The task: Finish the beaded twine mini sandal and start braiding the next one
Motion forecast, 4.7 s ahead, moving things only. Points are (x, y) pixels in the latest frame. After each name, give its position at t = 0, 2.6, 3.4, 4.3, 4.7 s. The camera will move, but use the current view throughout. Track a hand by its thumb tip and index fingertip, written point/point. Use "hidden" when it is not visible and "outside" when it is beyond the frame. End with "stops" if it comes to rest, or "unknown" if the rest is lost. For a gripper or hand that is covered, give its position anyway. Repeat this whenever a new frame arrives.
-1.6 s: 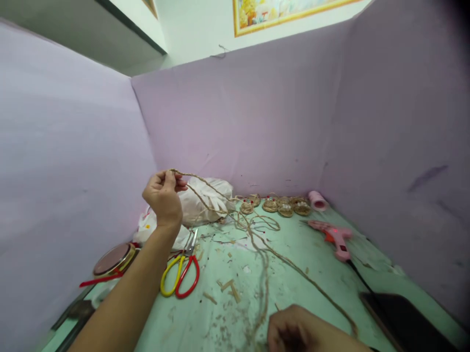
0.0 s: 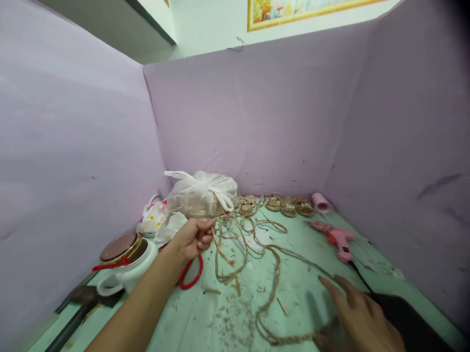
long braided jute twine: (246, 244) (208, 234) (218, 240) (226, 247) (206, 231)
mini twine sandal with red beads: (247, 208) (247, 208) (247, 208) (260, 204) (260, 204)
left hand: (213, 221)/(211, 226) (182, 210)/(176, 220) (253, 269)/(256, 275) (269, 269)/(269, 278) (229, 219)/(229, 220)
right hand: (328, 327)/(320, 284) (218, 248)/(203, 234) (244, 204)/(245, 200) (284, 262)/(275, 259) (283, 282)/(273, 280)

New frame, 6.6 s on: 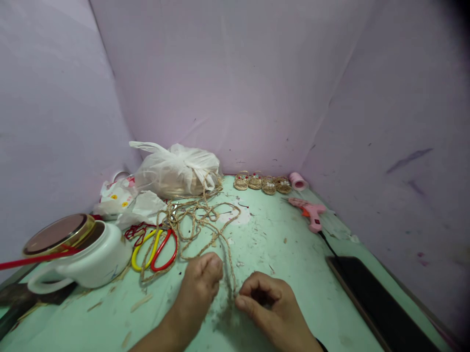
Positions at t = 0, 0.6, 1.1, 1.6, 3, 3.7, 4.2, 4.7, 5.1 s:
long braided jute twine: (204, 230) (205, 228) (204, 228) (205, 228) (205, 229) (200, 222) (200, 221) (201, 226) (202, 230)
left hand: (225, 255)/(211, 278) (244, 293)/(253, 295) (246, 293)/(236, 307) (241, 274)/(240, 284) (213, 252)/(205, 272) (191, 241)/(199, 232) (196, 239)/(197, 232) unknown
right hand: (234, 298)/(241, 303) (241, 291)/(250, 313) (237, 303)/(249, 310) (246, 281)/(224, 269) (233, 310)/(235, 301) (257, 330)/(237, 320) (320, 240)/(326, 236) (281, 247)/(270, 250) (245, 275)/(239, 293)

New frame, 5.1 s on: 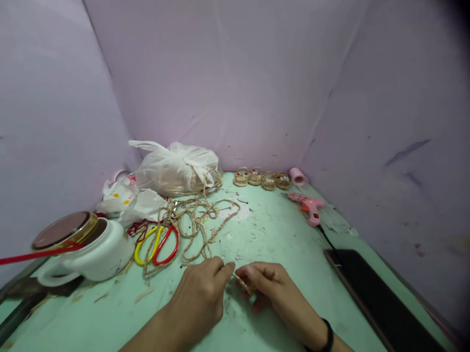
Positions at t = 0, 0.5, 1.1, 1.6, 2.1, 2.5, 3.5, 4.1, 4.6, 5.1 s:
left hand: (220, 279)/(237, 267) (206, 248)/(203, 257) (214, 259)/(219, 255) (230, 273)/(223, 292) (231, 274)/(224, 292) (242, 285)/(241, 296) (240, 275)/(237, 289) (238, 279)/(230, 299) (224, 266)/(223, 278) (225, 272)/(224, 284)
right hand: (243, 267)/(238, 284) (260, 256)/(261, 272) (251, 270)/(248, 281) (259, 253)/(254, 262) (251, 268)/(242, 271) (250, 280)/(242, 287) (252, 264)/(242, 254) (251, 271)/(247, 278) (257, 271)/(247, 273) (259, 273)/(251, 280)

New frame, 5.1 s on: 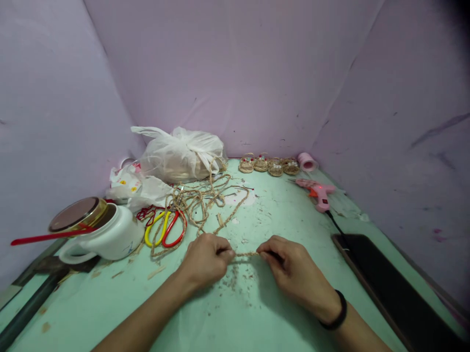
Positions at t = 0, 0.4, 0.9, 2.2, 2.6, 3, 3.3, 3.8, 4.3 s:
left hand: (230, 254)/(229, 265) (241, 263)/(241, 276) (241, 265)/(239, 277) (219, 241)/(220, 251) (227, 241)/(226, 256) (236, 252)/(231, 271) (243, 255)/(240, 274) (238, 254)/(242, 270) (238, 266)/(245, 262)
right hand: (264, 255)/(255, 261) (253, 263)/(245, 266) (255, 265)/(248, 271) (253, 267)/(254, 281) (255, 260)/(255, 274) (248, 268)/(245, 284) (246, 270)/(239, 279) (258, 253)/(250, 251) (252, 253)/(239, 251)

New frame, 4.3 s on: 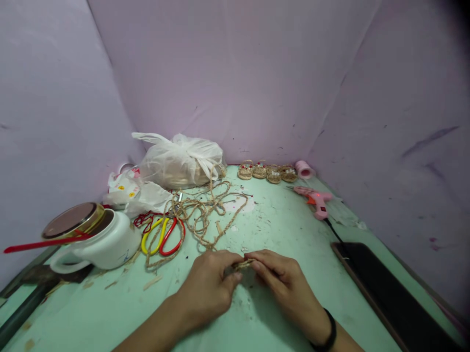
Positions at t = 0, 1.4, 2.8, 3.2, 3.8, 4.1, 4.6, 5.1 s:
left hand: (238, 275)/(245, 272) (238, 276)/(251, 253) (239, 256)/(237, 263) (249, 264)/(248, 272) (250, 271)/(246, 277) (245, 273)/(242, 273) (244, 273)/(241, 272) (245, 273)/(243, 275)
right hand: (252, 262)/(240, 260) (246, 267)/(247, 272) (247, 271)/(244, 276) (246, 259)/(248, 271) (243, 267)/(248, 269) (242, 272)/(244, 272) (244, 270)/(245, 272) (248, 274)/(249, 276)

